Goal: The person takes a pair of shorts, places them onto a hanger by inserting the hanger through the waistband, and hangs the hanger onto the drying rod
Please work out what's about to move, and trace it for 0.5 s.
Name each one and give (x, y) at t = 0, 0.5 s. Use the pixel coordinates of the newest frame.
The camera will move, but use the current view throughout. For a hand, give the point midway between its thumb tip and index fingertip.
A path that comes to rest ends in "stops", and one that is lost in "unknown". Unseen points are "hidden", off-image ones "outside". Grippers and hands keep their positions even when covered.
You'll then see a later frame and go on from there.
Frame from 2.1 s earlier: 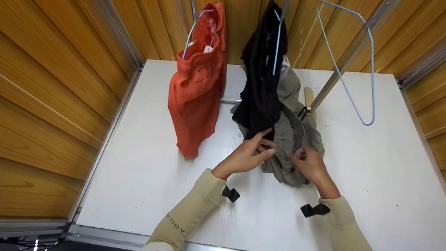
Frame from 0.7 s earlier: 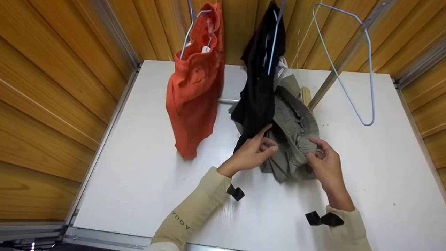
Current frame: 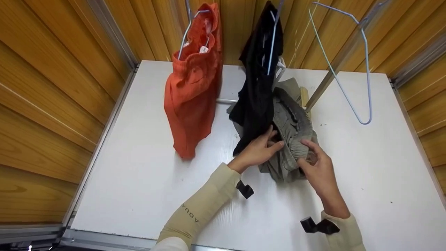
right hand: (304, 151) (294, 160)

